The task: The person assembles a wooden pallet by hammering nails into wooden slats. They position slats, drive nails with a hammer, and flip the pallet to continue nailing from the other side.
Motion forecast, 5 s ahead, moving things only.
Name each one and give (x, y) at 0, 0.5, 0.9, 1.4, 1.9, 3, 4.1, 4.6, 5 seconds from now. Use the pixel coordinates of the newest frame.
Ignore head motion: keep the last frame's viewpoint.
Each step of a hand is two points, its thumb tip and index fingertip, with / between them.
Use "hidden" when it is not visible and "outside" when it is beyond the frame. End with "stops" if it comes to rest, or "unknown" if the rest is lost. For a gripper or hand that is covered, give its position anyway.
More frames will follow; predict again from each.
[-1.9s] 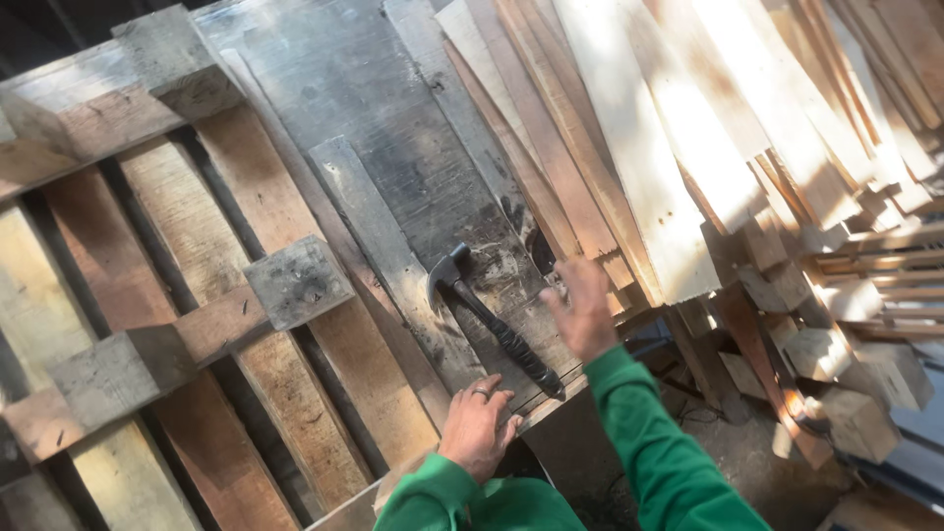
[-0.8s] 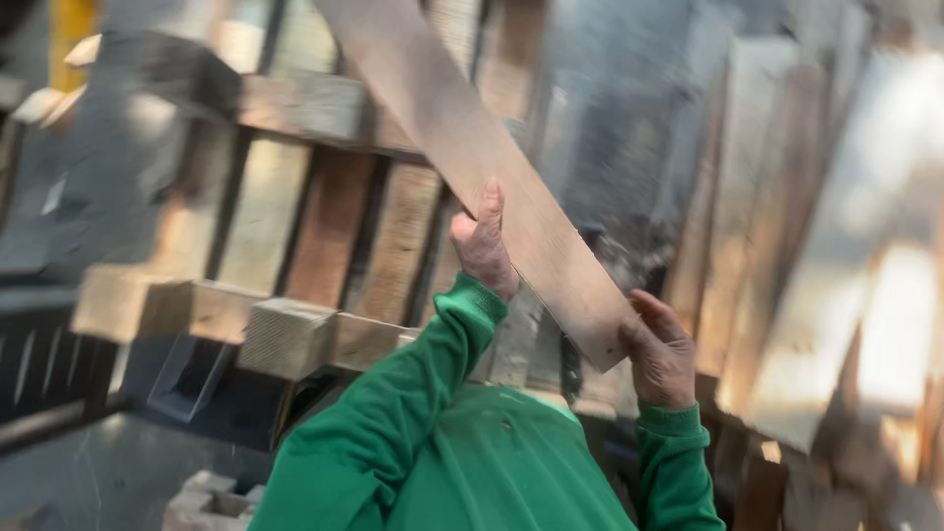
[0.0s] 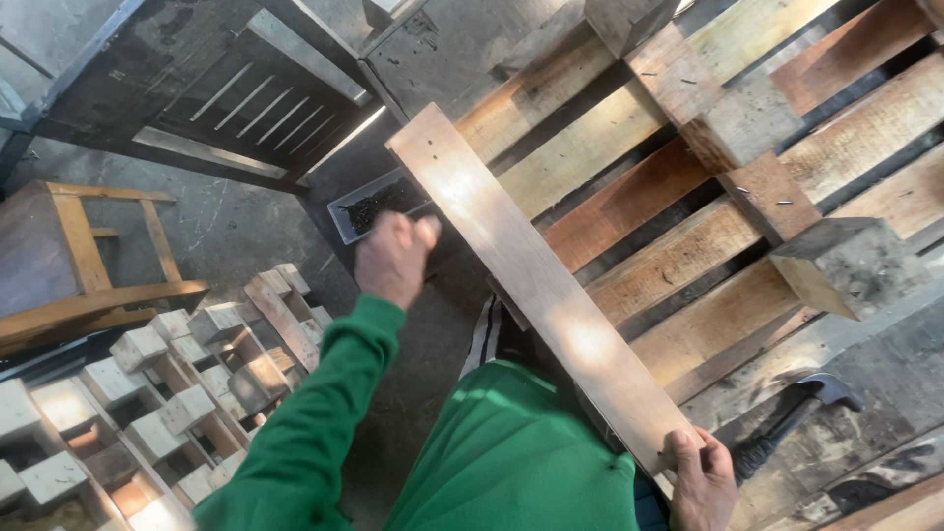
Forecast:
pale pinkish wooden slat: (546, 292) (581, 267) (608, 275) (644, 364) (655, 296) stops
white wooden slat: outside outside outside outside outside (820, 150) (831, 130) (831, 130) (881, 89)
left hand: (439, 228)/(419, 232) (440, 138)/(434, 130) (452, 135)/(450, 133) (576, 221)/(586, 200) (585, 427)/(614, 397) (677, 412)/(673, 394) (652, 340)/(642, 329) (706, 326)/(752, 264) (792, 172)/outside
right hand: (687, 430)/(693, 425) (702, 464)/(721, 452) (717, 472)/(727, 462) (659, 457)/(669, 448) outside (811, 327)/(833, 292) outside outside outside

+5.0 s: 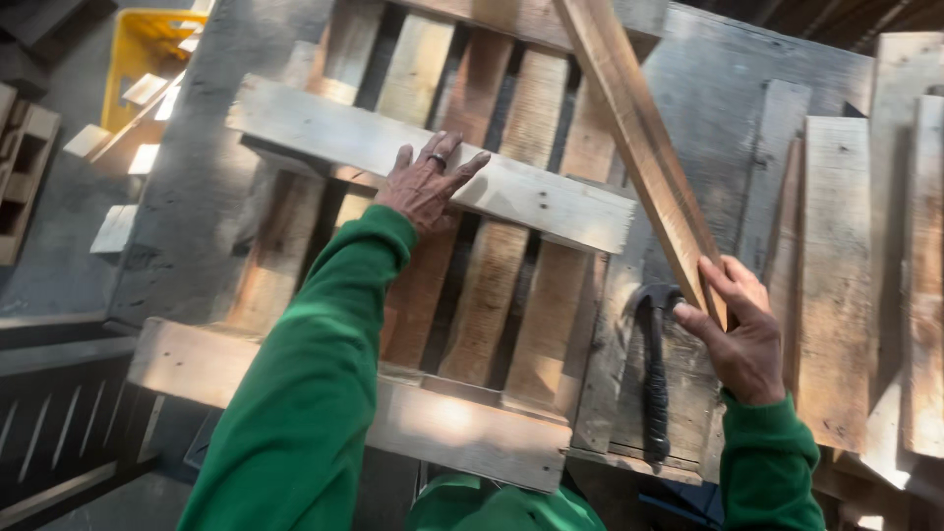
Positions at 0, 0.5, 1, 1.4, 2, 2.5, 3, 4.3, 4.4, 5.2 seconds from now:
pale pinkish wooden slat: (369, 409) (369, 409) (369, 409) (369, 409) (369, 409) (405, 511) (408, 491) (396, 488) (389, 491) (82, 511)
white wooden slat: (428, 162) (459, 168) (479, 99) (497, 181) (497, 181) hidden hidden hidden hidden hidden
brown slat with dark stripe: (634, 133) (445, 37) (497, 109) (447, 221) (462, 286) hidden hidden hidden hidden hidden
left hand: (448, 224)/(486, 157) (457, 215)/(488, 141) (486, 150)/(491, 92) (357, 421)/(377, 414) outside (409, 509)/(356, 451) outside/(550, 458) (188, 437)/(174, 423) (194, 444)/(169, 428) (125, 521)/(162, 459)
right hand: (680, 313)/(704, 261) (580, 206)/(586, 147) (595, 288)/(610, 240) (604, 315)/(592, 271) (620, 389)/(630, 321) outside outside/(666, 528) outside/(617, 530) outside outside

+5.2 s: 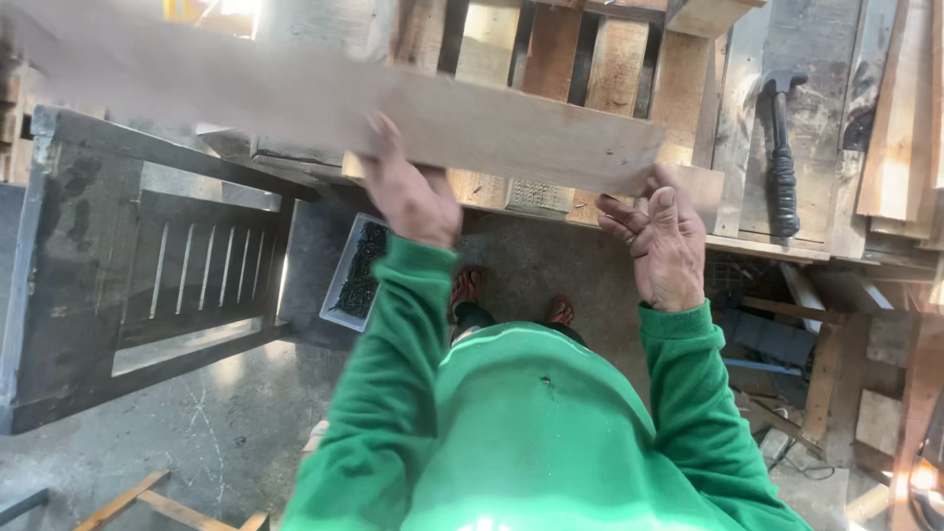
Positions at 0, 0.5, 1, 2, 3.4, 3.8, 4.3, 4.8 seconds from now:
pale pinkish wooden slat: (347, 106) (500, 162) (481, 148) (438, 248) stops
left hand: (378, 125)/(362, 105) (360, 188)/(361, 203) (283, 156)/(271, 146) (322, 327)/(325, 320) (308, 305)/(313, 306) (293, 322)/(313, 313) (288, 321)/(311, 319) (303, 335)/(314, 332)
right hand: (667, 197)/(663, 172) (687, 220)/(697, 212) (695, 203)/(697, 192) (375, 332)/(372, 327) (329, 315)/(327, 312) (322, 317)/(314, 302) (336, 316)/(333, 311) (335, 329)/(335, 322)

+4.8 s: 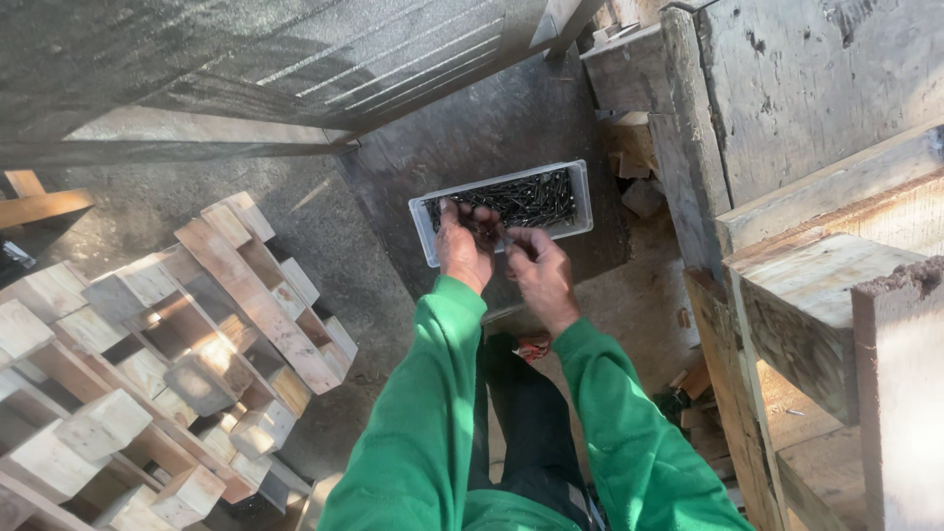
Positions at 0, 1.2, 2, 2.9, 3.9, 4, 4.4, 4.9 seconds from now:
handful of dark nails: (484, 229) (520, 253) (785, 406) outside outside outside outside outside
left hand: (446, 202)/(466, 214) (500, 212)/(509, 214) (772, 295)/(797, 340) outside outside outside outside outside
right hand: (510, 248)/(510, 234) (544, 261)/(540, 259) (843, 434)/(844, 422) outside outside outside outside outside

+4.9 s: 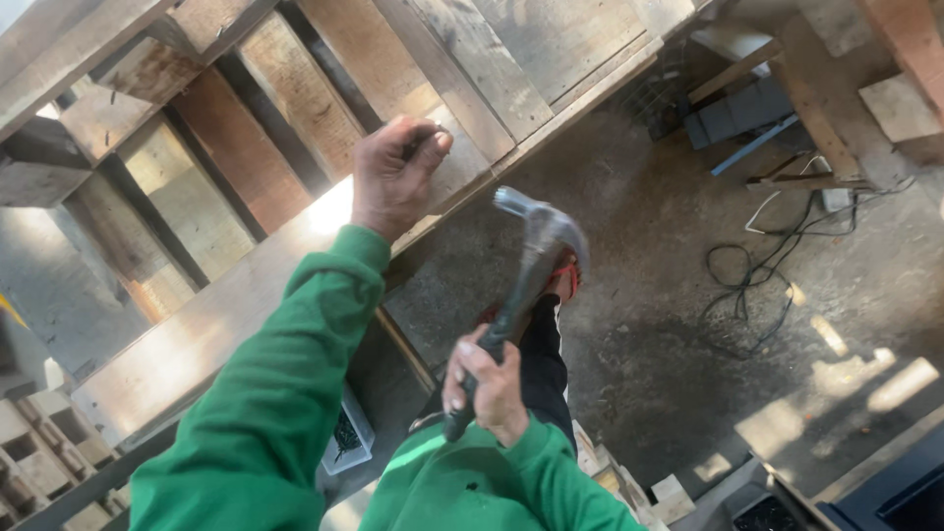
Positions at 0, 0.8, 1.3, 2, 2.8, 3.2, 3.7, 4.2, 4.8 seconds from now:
claw hammer with black handle: (516, 302) (517, 278) (515, 265) (502, 258) (686, 341) (735, 310) (818, 257) (487, 250) (455, 251)
handful of dark nails: (420, 140) (406, 154) (413, 178) (365, 156) (345, 151) (341, 146) (333, 146) (328, 125) (348, 202)
left hand: (447, 142)/(442, 145) (435, 156)/(433, 152) (437, 175)/(436, 166) (380, 132)/(387, 146) (352, 135)/(341, 128) (336, 122)/(347, 116) (327, 127)/(324, 119) (332, 105)/(333, 99) (325, 192)/(331, 173)
right hand: (465, 344)/(470, 355) (487, 352)/(498, 356) (534, 314)/(533, 316) (540, 310)/(535, 305) (551, 301)/(543, 294) (669, 349)/(640, 320) (756, 301)/(704, 251) (509, 280)/(518, 285) (484, 263)/(493, 280)

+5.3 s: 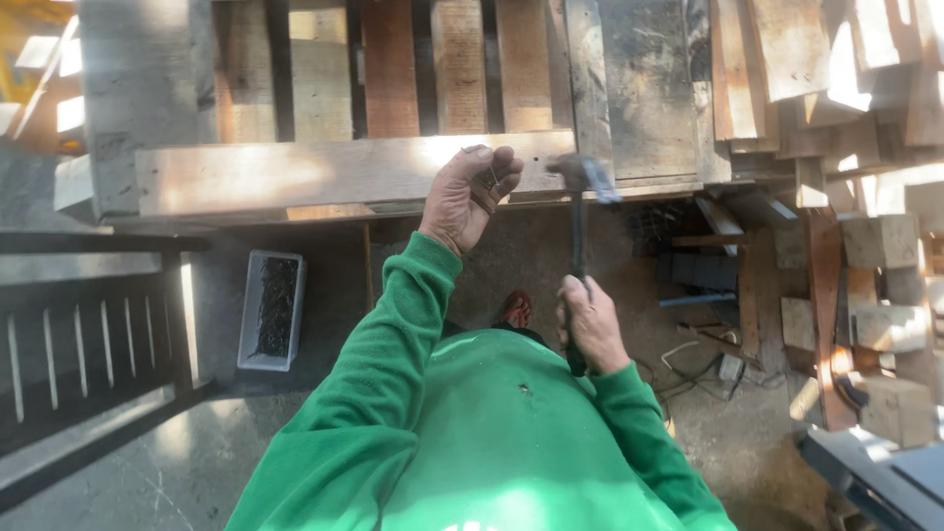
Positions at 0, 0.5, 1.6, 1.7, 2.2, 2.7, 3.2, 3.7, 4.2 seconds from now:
claw hammer with black handle: (578, 251) (581, 274) (717, 285) (589, 242) (566, 256) (610, 256) (666, 256) (362, 279) (301, 293)
handful of dark nails: (490, 173) (471, 150) (446, 113) (436, 100) (432, 103) (439, 108) (384, 175) (122, 310) (110, 292)
left hand: (481, 155)/(485, 156) (499, 143)/(497, 142) (451, 104)/(452, 87) (440, 101)/(437, 81) (450, 96)/(452, 99) (449, 97)/(450, 96) (388, 168)/(390, 166) (132, 299)/(143, 295) (124, 279)/(120, 274)
right hand: (567, 283)/(560, 302) (564, 305)/(554, 317) (622, 288)/(616, 277) (598, 276)/(591, 288) (592, 282)/(585, 290) (603, 282)/(590, 290) (601, 286)/(592, 277) (376, 340)/(380, 337) (307, 344)/(327, 347)

